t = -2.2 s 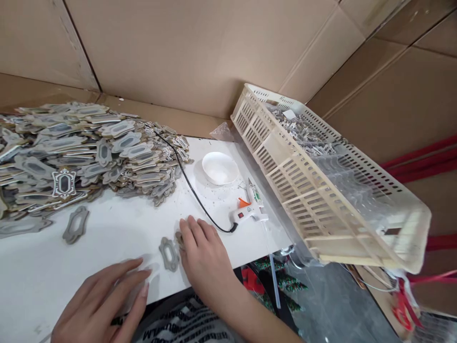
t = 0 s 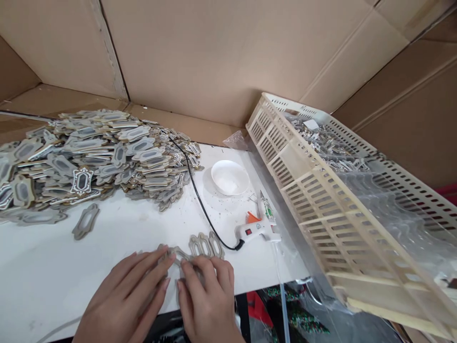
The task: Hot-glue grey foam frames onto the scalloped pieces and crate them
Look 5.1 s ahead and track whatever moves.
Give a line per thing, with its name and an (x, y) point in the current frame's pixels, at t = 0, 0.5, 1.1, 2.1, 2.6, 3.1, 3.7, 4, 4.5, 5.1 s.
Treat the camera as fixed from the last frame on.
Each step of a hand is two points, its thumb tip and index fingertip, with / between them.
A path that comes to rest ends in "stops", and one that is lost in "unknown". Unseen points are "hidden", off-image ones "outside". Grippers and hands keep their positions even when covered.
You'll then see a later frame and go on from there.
grey scalloped frame: (176, 253) (159, 269) (159, 269) (159, 269) (159, 269) (159, 269) (159, 269) (159, 269) (149, 256) (149, 252)
grey scalloped frame: (199, 271) (181, 263) (181, 263) (181, 263) (181, 263) (181, 263) (181, 263) (181, 262) (173, 252) (172, 253)
grey scalloped frame: (196, 246) (196, 246) (196, 246) (196, 246) (196, 246) (196, 246) (196, 246) (196, 246) (188, 243) (186, 246)
grey scalloped frame: (205, 245) (205, 245) (205, 245) (205, 245) (205, 245) (205, 245) (205, 245) (205, 245) (196, 242) (195, 242)
left hand: (164, 285)/(175, 257) (181, 152)/(181, 149) (225, 206)/(225, 206) outside (270, 245)/(258, 241) (181, 220)/(176, 222) (117, 273)/(128, 255) (95, 295)/(107, 261) (77, 309)/(93, 280) (85, 321)/(100, 291)
right hand: (185, 277)/(181, 263) outside (188, 304)/(177, 311) (242, 109)/(239, 118) unknown

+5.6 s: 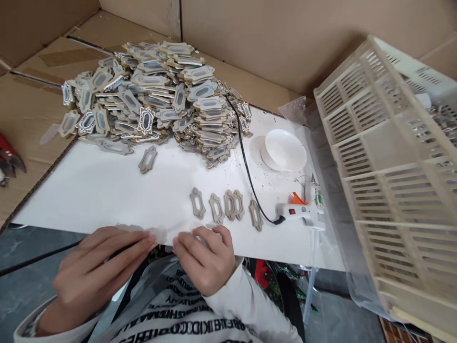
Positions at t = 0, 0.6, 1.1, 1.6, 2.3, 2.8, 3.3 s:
left hand: (135, 245)/(158, 240) (175, 220)/(188, 218) (193, 206)/(200, 209) (176, 209)/(184, 203) (156, 242)/(176, 240) (189, 247)/(200, 248) (197, 217)/(202, 208)
right hand: (179, 239)/(175, 247) (230, 217)/(222, 218) (227, 206)/(220, 211) (223, 207)/(217, 210) (211, 227)/(206, 222) (216, 263)/(202, 261) (243, 206)/(233, 201)

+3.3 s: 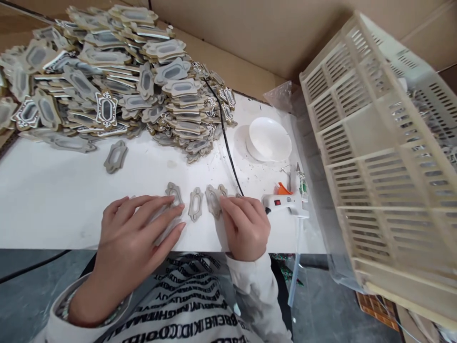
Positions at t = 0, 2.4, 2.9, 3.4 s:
left hand: (176, 219)/(182, 209) (220, 264)/(195, 277) (239, 269)/(253, 267) (303, 296)/(335, 256)
right hand: (226, 203)/(216, 199) (240, 255)/(239, 223) (263, 207)/(222, 181) unknown

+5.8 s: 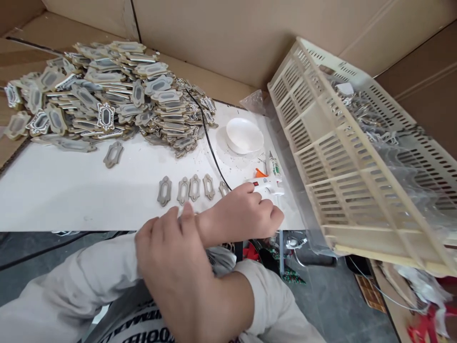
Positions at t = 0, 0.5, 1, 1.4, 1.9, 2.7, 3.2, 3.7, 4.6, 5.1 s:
left hand: (263, 203)/(263, 215) (267, 179)/(264, 186) (231, 211)/(237, 208) (170, 205)/(180, 199) (162, 202)/(171, 194) (163, 205)/(172, 197) (162, 209)/(171, 208) (164, 210)/(172, 208) (164, 219)/(172, 218) unknown

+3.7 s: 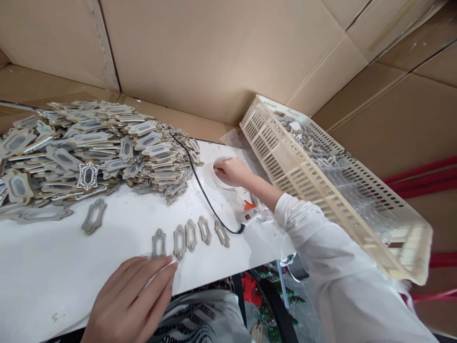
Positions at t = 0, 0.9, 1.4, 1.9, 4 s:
left hand: (166, 274)/(175, 269) (169, 287)/(178, 284) unknown
right hand: (218, 171)/(217, 175) (127, 231)/(133, 242) (217, 173)/(214, 172) unknown

